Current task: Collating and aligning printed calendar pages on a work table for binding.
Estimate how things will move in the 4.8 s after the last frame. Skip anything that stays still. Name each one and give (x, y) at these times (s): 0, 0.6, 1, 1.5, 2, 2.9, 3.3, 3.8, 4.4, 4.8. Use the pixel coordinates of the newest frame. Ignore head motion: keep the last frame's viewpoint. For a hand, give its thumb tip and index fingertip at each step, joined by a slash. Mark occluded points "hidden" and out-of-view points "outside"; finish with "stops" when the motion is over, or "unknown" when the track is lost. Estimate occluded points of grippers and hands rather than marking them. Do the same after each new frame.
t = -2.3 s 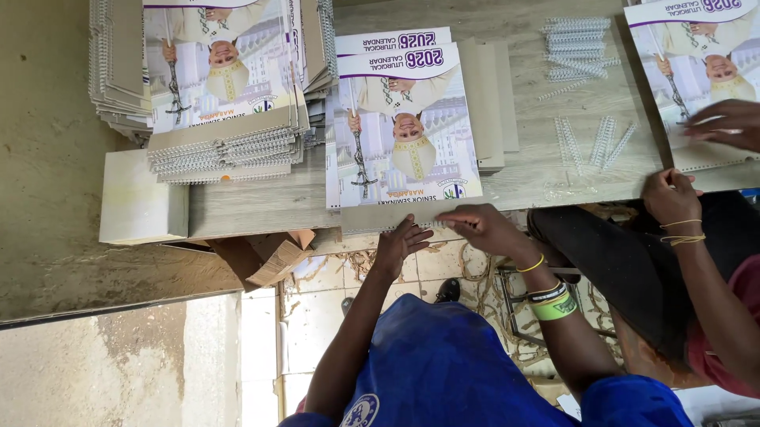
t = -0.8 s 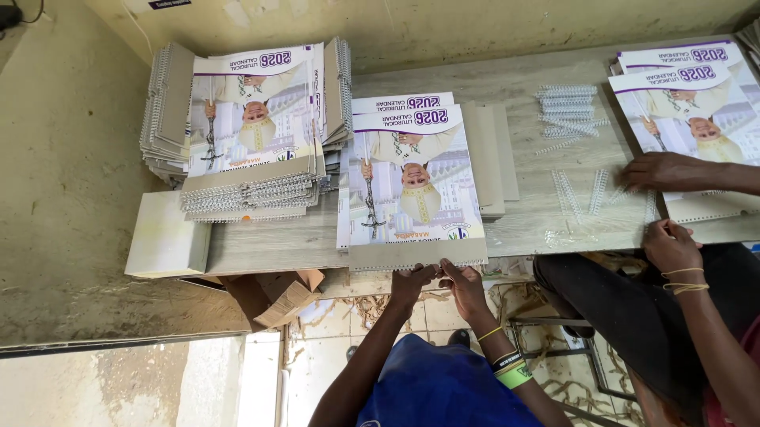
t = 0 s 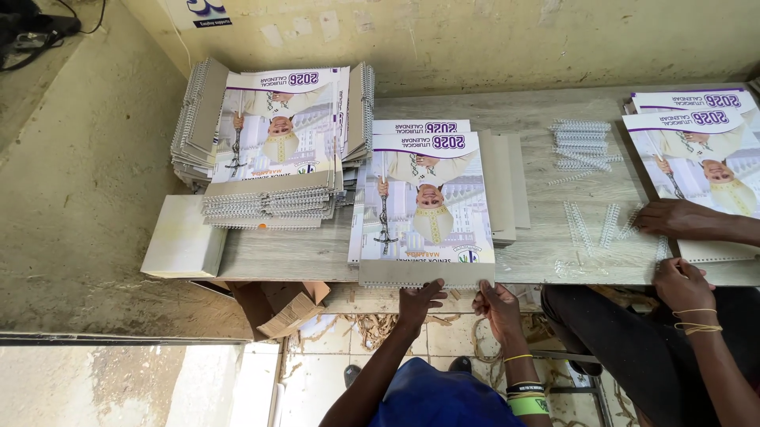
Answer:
2026 calendar with grey header strip: (426, 208) (434, 214) (366, 136) (272, 122) (270, 133) stops
2026 calendar page set: (422, 126) (422, 126) (422, 126) (422, 126) (422, 126) (410, 188) (407, 190) (409, 179) (436, 263) (435, 227)
white binding wire: (463, 286) (471, 297) (399, 263) (307, 177) hidden hidden hidden hidden hidden hidden
left hand: (444, 280)/(440, 290) (399, 280)/(390, 304) (301, 255)/(316, 247) (237, 170)/(212, 173) (433, 277)/(436, 241) (419, 254)/(419, 254) (409, 233)/(413, 225) (407, 227)/(409, 220) (443, 366)/(445, 338) (362, 238)/(369, 234)
right hand: (483, 281)/(482, 289) (488, 294)/(481, 306) (420, 257)/(413, 273) (315, 171)/(317, 180) (367, 321)/(362, 331) (450, 279)/(441, 276) (442, 252)/(432, 235) (757, 257)/outside (490, 260)/(491, 239) (503, 239)/(496, 227)

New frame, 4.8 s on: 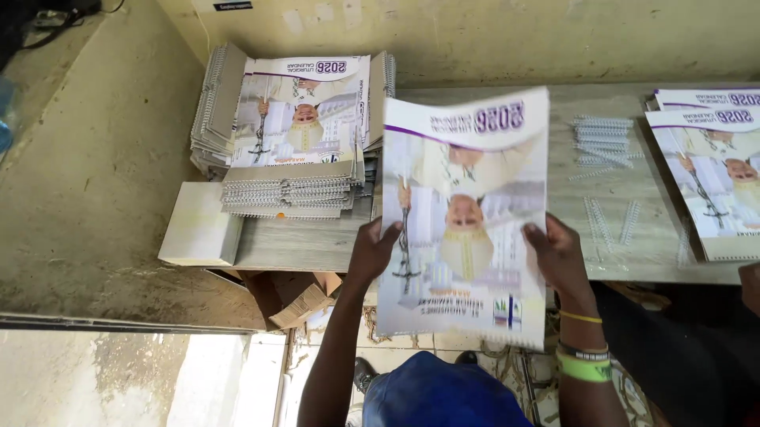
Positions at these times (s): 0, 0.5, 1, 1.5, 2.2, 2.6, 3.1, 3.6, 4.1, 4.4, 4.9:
2026 calendar page set: (463, 219) (462, 181) (472, 225) (444, 203) stops
grey punched cardboard strip: (521, 178) (521, 178) (521, 178) (521, 178) (526, 180) (453, 252) (463, 276) stops
white binding wire: hidden hidden (592, 226) (592, 226) (592, 226) (592, 226) (592, 226) (592, 226) (592, 226) (587, 223) (437, 282)
left hand: (397, 226)/(402, 223) (401, 213)/(399, 229) (419, 260)/(409, 276) (385, 262)/(390, 266) (387, 265)/(391, 270) (396, 270)/(402, 274) (393, 278)/(402, 282) stops
right hand: (538, 231)/(531, 219) (511, 230)/(504, 228) (527, 253)/(521, 241) (522, 227)/(520, 211) (531, 219)/(519, 215) (525, 276)/(506, 265) (529, 276)/(524, 269) (525, 272)/(521, 265) (566, 249)/(565, 240) (583, 231)/(589, 232) (451, 292)/(435, 280)

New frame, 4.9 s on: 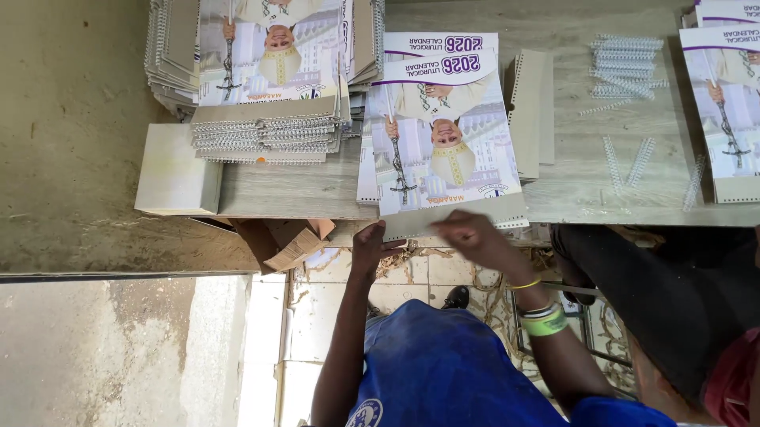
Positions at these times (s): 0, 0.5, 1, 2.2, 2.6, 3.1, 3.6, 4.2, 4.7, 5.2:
grey punched cardboard strip: (454, 216) (451, 215) (451, 216) (451, 211) (451, 213) (453, 211) (451, 214) (438, 217) (436, 217) (430, 217)
white binding wire: (425, 230) (395, 241) (401, 238) (412, 229) (411, 231) (410, 234) (409, 235) (399, 234) (396, 232) (391, 230)
white binding wire: (613, 163) (613, 163) (613, 163) (613, 163) (613, 163) (613, 163) (613, 163) (576, 155) (563, 161) (568, 166)
left hand: (382, 222)/(392, 226) (383, 219)/(393, 225) (393, 227)/(392, 220) (397, 222)/(397, 231) (400, 226)/(397, 233) (400, 224)/(398, 228) (417, 221)/(420, 233) (404, 221)/(410, 235) (401, 221)/(408, 234) (395, 220)/(396, 235)
right hand: (442, 236)/(425, 224) (398, 236)/(397, 235) (414, 229)/(409, 241) (434, 219)/(436, 234) (434, 219)/(439, 235) (435, 215)/(441, 232) (430, 218)/(427, 249) (577, 157)/(579, 153) (590, 162)/(588, 155) (563, 171)/(572, 171)

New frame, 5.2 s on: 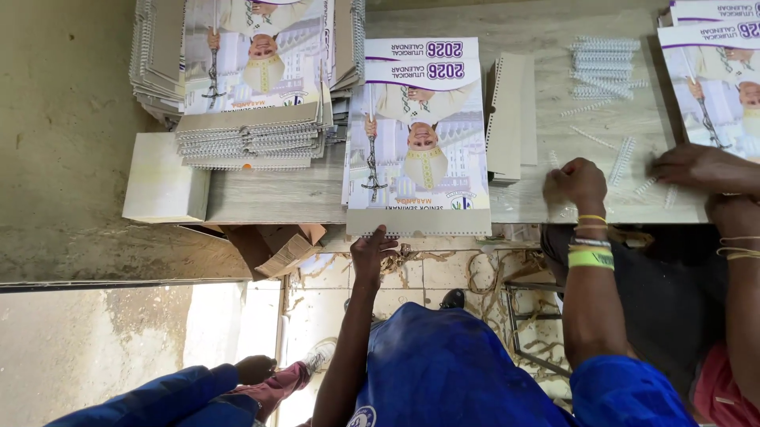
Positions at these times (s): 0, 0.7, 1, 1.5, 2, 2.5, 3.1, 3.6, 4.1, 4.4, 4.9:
2026 calendar page set: (418, 145) (423, 146) (423, 145) (422, 145) (420, 147) (420, 148) (426, 104) (236, 49) (244, 49) stops
2026 calendar page set: (420, 49) (420, 49) (420, 49) (420, 49) (420, 49) (420, 49) (420, 49) (420, 49) (420, 49) (418, 122) (414, 118)
grey punched cardboard strip: (419, 222) (420, 225) (420, 225) (420, 223) (420, 224) (420, 225) (411, 213) (233, 110) stops
white binding wire: (379, 236) (381, 238) (380, 237) (380, 237) (381, 237) (383, 237) (372, 222) (195, 127) hidden hidden hidden
white binding wire: (556, 168) (454, 238) (456, 240) (456, 239) (458, 240) (458, 240) (446, 237) (279, 114) hidden hidden hidden
left hand: (384, 226)/(386, 240) (429, 224)/(438, 232) (428, 224)/(436, 233) (434, 232)/(434, 240) (438, 233)/(433, 243) (434, 232)/(430, 243) (377, 218)/(375, 223) (202, 111)/(202, 129) (388, 190)/(384, 174) (424, 208)/(426, 198) (411, 171)/(417, 170)
right hand: (551, 173)/(560, 174) (454, 241)/(445, 239) (449, 241)/(441, 243) (439, 242)/(440, 238) (474, 233)/(473, 243) (486, 222)/(474, 238) (466, 230)/(463, 233) (282, 99)/(286, 119) (323, 246)/(327, 253) (400, 259)/(392, 257) (467, 213)/(455, 215)

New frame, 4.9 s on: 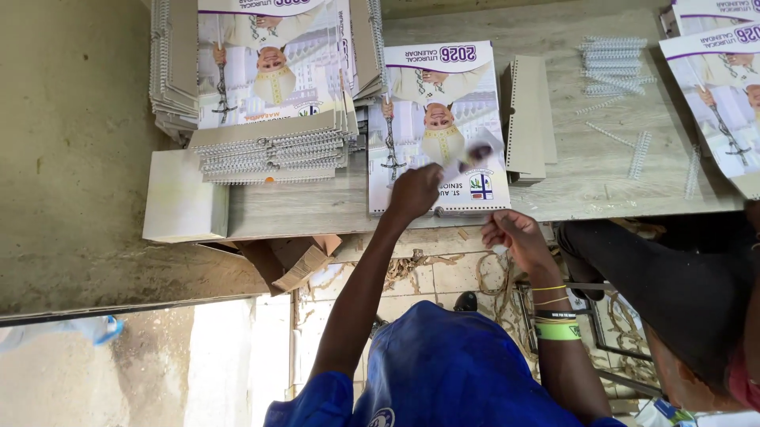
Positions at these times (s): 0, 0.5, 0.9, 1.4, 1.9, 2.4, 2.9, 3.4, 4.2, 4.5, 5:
2026 calendar page set: (436, 126) (435, 143) (437, 160) (443, 158) (435, 171) (436, 173) (433, 177) (443, 164) (443, 162) (449, 155) (451, 154)
grey punched cardboard strip: (526, 114) (526, 114) (526, 114) (526, 114) (523, 112) (525, 112) (523, 110) (523, 115) (527, 101) (471, 198) (468, 230)
left hand: (439, 178)/(444, 176) (439, 203)/(449, 193) (403, 236)/(380, 219) (391, 240)/(394, 245) (381, 253)/(387, 250) (377, 255)/(382, 253) (368, 256)/(375, 253) (391, 252)/(397, 250) (399, 248)/(395, 256) (405, 244)/(411, 243) (396, 239)/(406, 242)
right hand: (498, 216)/(485, 219) (503, 186)/(482, 184) (498, 206)/(491, 190) (515, 178)/(516, 154) (521, 164)/(515, 158) (514, 170)/(518, 156) (502, 176)/(513, 167) (527, 182)/(527, 172) (582, 158)/(572, 149) (552, 218)/(536, 208) (536, 225)/(530, 216)

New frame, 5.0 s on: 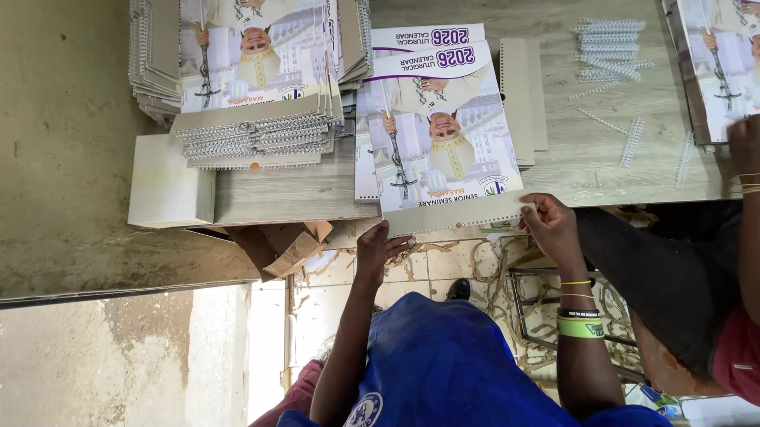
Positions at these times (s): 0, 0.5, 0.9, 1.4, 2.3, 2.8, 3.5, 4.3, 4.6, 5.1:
grey punched cardboard strip: (457, 213) (453, 211) (452, 211) (453, 212) (454, 210) (459, 209) (458, 210) (457, 212) (444, 215) (441, 216)
white binding wire: (603, 121) (603, 121) (594, 122) (497, 185) (420, 225) (420, 233) (422, 234) (420, 232) (406, 233) (402, 235)
white binding wire: (632, 142) (632, 142) (632, 142) (632, 142) (632, 142) (632, 142) (632, 142) (632, 142) (632, 142) (581, 135)
left hand: (386, 222)/(396, 225) (381, 221)/(393, 226) (382, 220)/(389, 227) (385, 220)/(396, 225) (402, 230)/(402, 221) (405, 229)/(406, 224) (400, 223)/(393, 246) (413, 226)/(411, 229) (411, 225)/(416, 236) (406, 227)/(411, 230)
right hand: (525, 208)/(520, 199) (554, 181)/(553, 169) (582, 129)/(592, 126) (517, 159)/(500, 173) (405, 225)/(430, 209) (432, 221)/(437, 240) (452, 217)/(451, 236) (450, 213)/(438, 240) (577, 156)/(562, 158) (576, 135)/(585, 134)

